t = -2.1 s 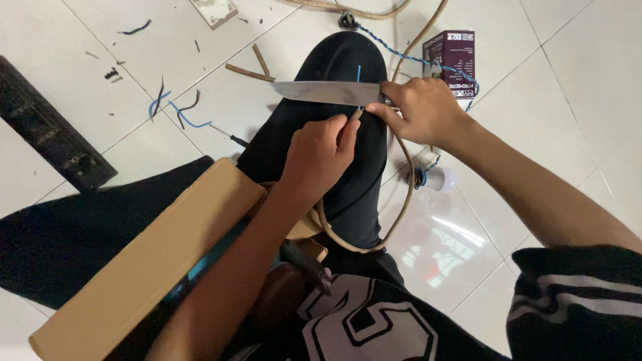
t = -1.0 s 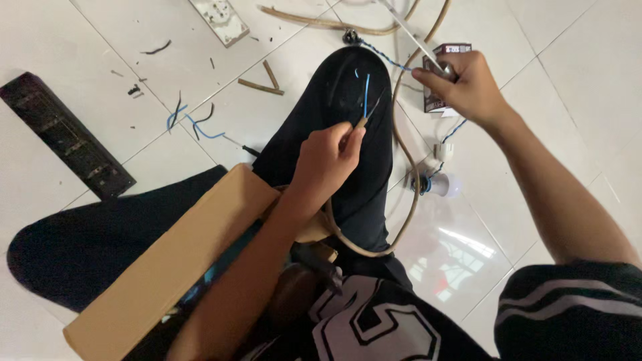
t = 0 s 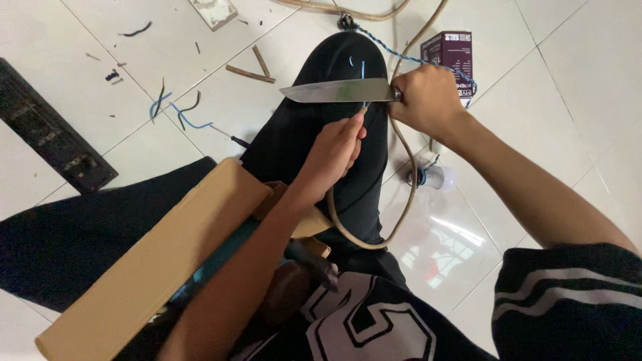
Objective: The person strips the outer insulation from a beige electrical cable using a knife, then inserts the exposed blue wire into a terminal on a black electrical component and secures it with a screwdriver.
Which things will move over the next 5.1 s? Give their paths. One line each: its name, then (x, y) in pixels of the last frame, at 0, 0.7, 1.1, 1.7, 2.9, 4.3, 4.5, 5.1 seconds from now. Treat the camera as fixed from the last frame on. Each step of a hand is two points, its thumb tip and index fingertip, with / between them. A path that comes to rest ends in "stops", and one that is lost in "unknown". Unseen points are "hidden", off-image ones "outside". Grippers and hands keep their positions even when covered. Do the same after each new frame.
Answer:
kitchen knife: (361, 90) (355, 92) (350, 90) (344, 81) (384, 34) (351, 78) (355, 63) (504, 27)
beige electrical cable: (361, 114) (359, 113) (356, 112) (355, 109) (359, 116) (356, 115) (396, 139) (378, 118)
left hand: (358, 116)/(361, 142) (356, 116)/(358, 141) (356, 116)/(352, 138) (357, 118)/(351, 135) (356, 126)/(353, 143) (357, 128)/(351, 142) (387, 164)/(386, 146) (373, 126)/(366, 147)
right hand: (397, 100)/(402, 97) (397, 105)/(401, 100) (385, 106)/(393, 87) (380, 96)/(390, 86) (414, 74)/(415, 77) (392, 101)/(402, 87) (389, 95)/(402, 81) (444, 66)/(452, 80)

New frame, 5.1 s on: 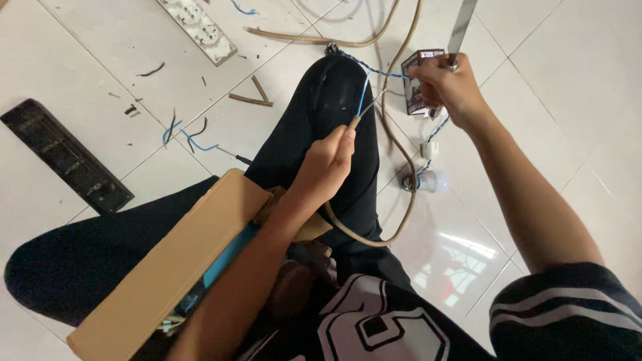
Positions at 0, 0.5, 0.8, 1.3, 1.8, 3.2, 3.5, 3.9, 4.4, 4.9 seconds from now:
kitchen knife: (460, 30) (415, 37) (412, 43) (439, 53) (425, 157) (353, 102) (344, 102) (338, 103) (332, 108) (336, 94)
beige electrical cable: (354, 123) (346, 119) (340, 126) (320, 101) (281, 91) (338, 119) (337, 118) (333, 117) (333, 128) (346, 148)
left hand: (349, 130)/(348, 150) (341, 125)/(343, 147) (349, 126)/(336, 124) (312, 112)/(326, 107) (263, 97)/(280, 91) (330, 120)/(335, 140) (329, 117)/(334, 137) (327, 119)/(336, 136) (327, 128)/(335, 145) (336, 146)/(349, 167)
right hand: (413, 71)/(423, 83) (382, 75)/(392, 87) (380, 74)/(365, 87) (388, 101)/(380, 116) (390, 192)/(381, 206) (381, 114)/(389, 114) (376, 116)/(379, 113) (377, 122)/(371, 113) (362, 129)/(367, 115) (362, 118)/(371, 107)

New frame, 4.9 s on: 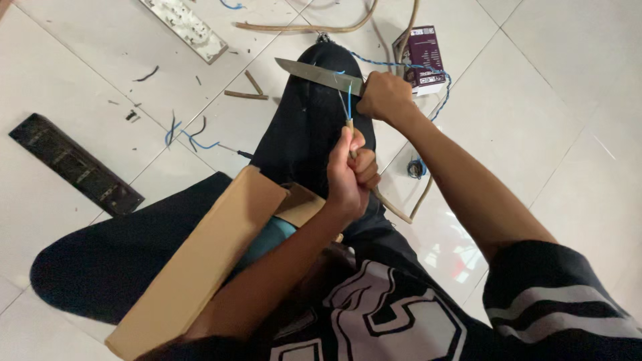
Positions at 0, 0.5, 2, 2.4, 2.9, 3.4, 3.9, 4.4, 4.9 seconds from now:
kitchen knife: (339, 81) (375, 82) (328, 94) (327, 97) (392, 75) (382, 67) (364, 81) (340, 86) (339, 92)
beige electrical cable: (350, 128) (327, 114) (327, 111) (325, 114) (321, 107) (333, 105) stops
left hand: (340, 127)/(354, 147) (321, 113)/(329, 134) (324, 112)/(331, 134) (324, 118)/(332, 136) (316, 105)/(326, 131) (325, 105)/(333, 133) stops
right hand: (366, 104)/(374, 92) (375, 108)/(379, 111) (364, 109)/(373, 99) (357, 111)/(370, 97) (374, 101)/(381, 110) (360, 104)/(385, 114) (369, 109)/(383, 116) (355, 109)/(374, 106) (353, 113)/(374, 105)

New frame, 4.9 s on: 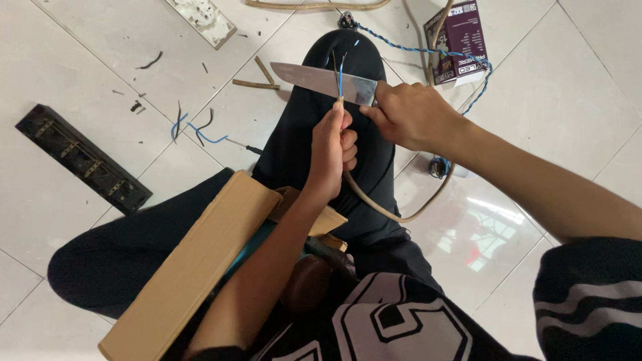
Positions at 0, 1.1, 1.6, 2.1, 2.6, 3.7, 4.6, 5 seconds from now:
kitchen knife: (349, 86) (426, 141) (392, 191) (337, 90) (329, 82) outside (337, 81) (351, 62)
beige electrical cable: (340, 104) (359, 120) (373, 108) (328, 111) (331, 108) (332, 114) (340, 108) (335, 113)
left hand: (336, 102)/(343, 130) (357, 100)/(372, 100) (369, 111)/(383, 129) (331, 116)/(333, 118) (335, 118)/(336, 132) (336, 125)/(334, 137) (342, 122)/(336, 130) (340, 127)/(333, 136)
right hand: (364, 111)/(388, 100) (368, 185)/(391, 184) (374, 194)/(374, 193) (351, 113)/(389, 114) (338, 96)/(391, 102) outside/(447, 17) (350, 89)/(407, 106) (364, 74)/(419, 86)

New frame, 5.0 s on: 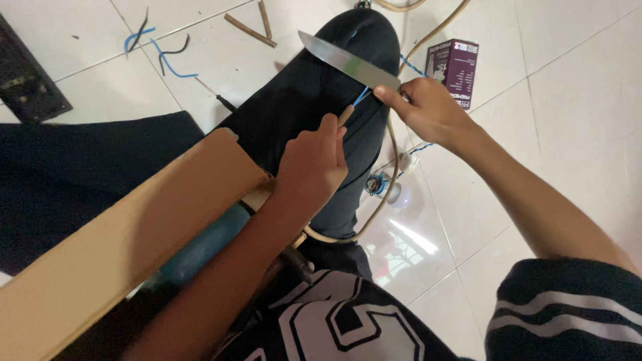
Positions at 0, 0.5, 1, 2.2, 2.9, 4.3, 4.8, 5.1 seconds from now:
kitchen knife: (369, 73) (453, 53) (437, 45) (405, 63) (435, 63) (406, 73) (403, 68) (400, 83)
beige electrical cable: (344, 116) (362, 122) (374, 135) (359, 138) (336, 126) (322, 122) (326, 122) (336, 124)
left hand: (344, 131)/(332, 138) (357, 137)/(354, 137) (372, 151)/(365, 163) (361, 148)/(353, 170) (360, 119)/(345, 108) (341, 106)/(340, 100) (345, 104)/(337, 100) (363, 112)/(365, 102)
right hand: (379, 90)/(418, 122) (417, 70)/(432, 84) (432, 92)/(431, 83) (393, 104)/(400, 96) (371, 93)/(395, 101) (355, 100)/(374, 106) (348, 94)/(370, 105) (366, 92)/(374, 101)

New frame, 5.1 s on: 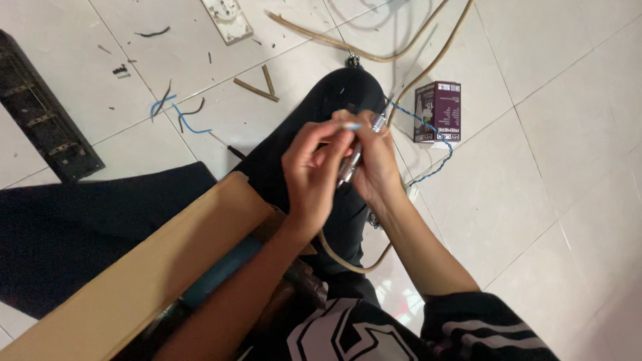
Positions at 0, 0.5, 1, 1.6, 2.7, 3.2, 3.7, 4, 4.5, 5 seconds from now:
kitchen knife: (385, 108) (386, 88) (362, 80) (153, 72) (157, 123) stops
beige electrical cable: (329, 146) (312, 163) (286, 154) (224, 205) (207, 210) (208, 204) (256, 170) (248, 184) (242, 197) (203, 246)
black power strip base: (44, 108) (44, 108) (44, 108) (44, 108) (44, 108) (44, 108) outside outside outside outside
left hand: (347, 134)/(349, 126) (320, 126)/(331, 123) (300, 130)/(304, 123) (195, 166)/(199, 148) (78, 191)/(104, 189) (25, 155)/(6, 130) (84, 139)/(29, 148) (51, 133)/outside outside outside
right hand: (355, 118)/(363, 125) (346, 116)/(362, 129) (325, 108)/(346, 121) (222, 102)/(213, 86) (156, 169)/(162, 166) (169, 173)/(173, 174) (243, 131)/(240, 140) (228, 142)/(229, 153) (211, 159)/(212, 164) (170, 202)/(165, 204)

